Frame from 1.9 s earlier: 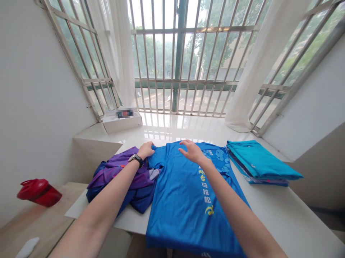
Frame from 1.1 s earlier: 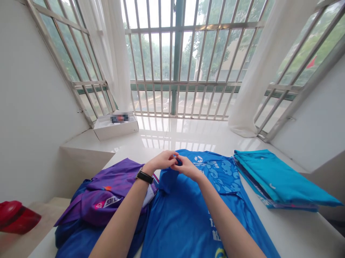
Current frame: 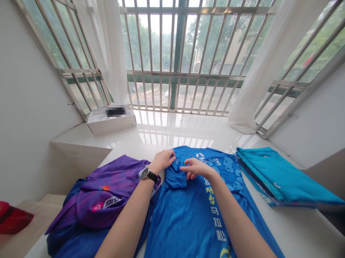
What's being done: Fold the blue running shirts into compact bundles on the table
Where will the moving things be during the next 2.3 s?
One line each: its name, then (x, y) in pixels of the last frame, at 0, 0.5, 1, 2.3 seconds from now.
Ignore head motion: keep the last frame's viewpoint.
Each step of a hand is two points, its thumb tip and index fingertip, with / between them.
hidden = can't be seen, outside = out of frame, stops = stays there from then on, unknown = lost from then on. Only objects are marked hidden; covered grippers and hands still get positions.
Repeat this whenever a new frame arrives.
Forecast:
blue running shirt with printed lettering: (201, 201) (203, 200) (202, 200) (208, 205)
left hand: (175, 158)/(175, 157) (175, 155)/(174, 154) (168, 153)/(168, 153) outside
right hand: (178, 170)/(184, 168) (185, 169)/(186, 166) (184, 162)/(186, 161) (164, 174)/(164, 167)

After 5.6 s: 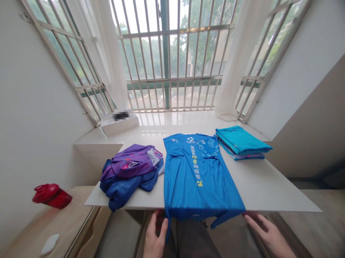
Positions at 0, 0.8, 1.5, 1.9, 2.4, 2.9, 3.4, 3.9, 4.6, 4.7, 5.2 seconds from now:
left hand: (164, 218)/(161, 209) (210, 240)/(210, 230) (257, 221)/(254, 221) (266, 244)/(252, 210) (243, 206)/(238, 186) (243, 211)/(238, 190) (236, 212)/(238, 190) (234, 213)/(236, 190) (200, 227)/(202, 222) (177, 234)/(177, 235) (166, 224)/(165, 223)
right hand: (244, 216)/(242, 214) (243, 231)/(237, 224) (250, 257)/(258, 241) (245, 233)/(257, 227) (242, 221)/(244, 220) (239, 218)/(239, 217) (244, 216)/(243, 210) (242, 237)/(244, 246) (244, 239)/(239, 242) (236, 218)/(230, 219) (169, 163)/(171, 168)

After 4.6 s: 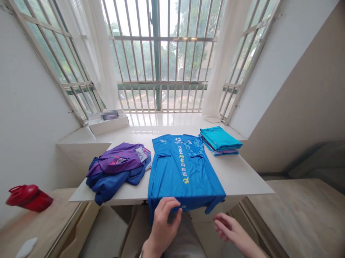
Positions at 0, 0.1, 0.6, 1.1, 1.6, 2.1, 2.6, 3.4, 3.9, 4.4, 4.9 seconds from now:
left hand: (179, 210)/(181, 206) (160, 219)/(160, 220) (151, 215)/(151, 215) (150, 231)/(149, 240) (146, 248)/(149, 245) (148, 250)/(158, 240) unknown
right hand: (216, 220)/(213, 223) (209, 201)/(205, 203) (156, 160)/(158, 164) (153, 157)/(155, 160) (152, 151)/(152, 152) (154, 149)/(154, 144) (159, 157)/(162, 145) (160, 142)/(161, 142) (157, 145)/(159, 145) (161, 152)/(164, 149) (164, 140)/(167, 140)

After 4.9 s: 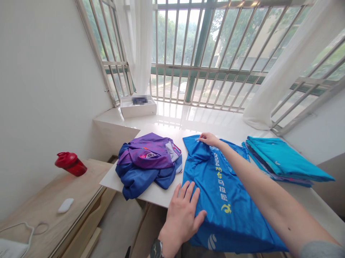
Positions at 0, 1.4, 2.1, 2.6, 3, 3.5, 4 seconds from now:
blue running shirt with printed lettering: (222, 186) (214, 179) (213, 181) (209, 180) stops
left hand: (204, 211)/(201, 189) (201, 207)/(198, 185) (218, 149)/(214, 149) (220, 145)/(217, 144) (219, 145)/(217, 146) (218, 141)/(218, 142) (220, 143)/(218, 142)
right hand: (197, 140)/(200, 140) (177, 139)/(183, 134) (244, 146)/(240, 142) (253, 148)/(247, 144) (248, 148)/(242, 145) (232, 152)/(232, 147) (238, 146)/(233, 143)

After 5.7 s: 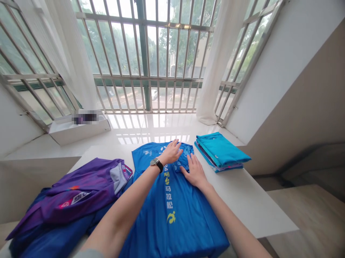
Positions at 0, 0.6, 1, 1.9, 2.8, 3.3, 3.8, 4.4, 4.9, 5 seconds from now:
blue running shirt with printed lettering: (172, 192) (174, 199) (172, 195) (173, 197) (172, 222) (174, 239) (173, 236) (172, 195) (172, 188) (171, 186)
left hand: (182, 151)/(182, 144) outside outside outside outside outside outside (129, 207)/(128, 210) (132, 184)/(131, 187) (131, 184)/(133, 177)
right hand: (181, 166)/(188, 156) (197, 176)/(200, 167) outside outside outside outside outside (214, 204)/(207, 196) (199, 181)/(202, 182) (203, 179)/(203, 174)

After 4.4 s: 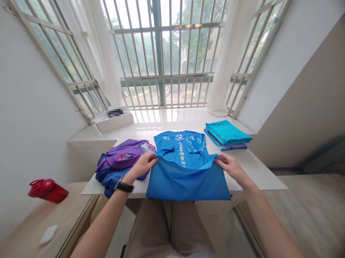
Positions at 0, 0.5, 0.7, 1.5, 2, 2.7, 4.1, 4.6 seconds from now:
blue running shirt with printed lettering: (185, 165) (185, 163) (184, 162) (193, 162) (190, 161) (190, 162) (188, 172) (191, 163)
left hand: (159, 160)/(158, 163) (157, 153)/(157, 155) (156, 153)/(157, 150) (182, 163)/(179, 153) (178, 162)/(174, 152) (177, 164)/(174, 153) (152, 182)/(155, 182) (164, 144)/(165, 146)
right hand: (214, 160)/(211, 160) (206, 154)/(209, 156) (209, 153)/(210, 151) (202, 164)/(205, 155) stops

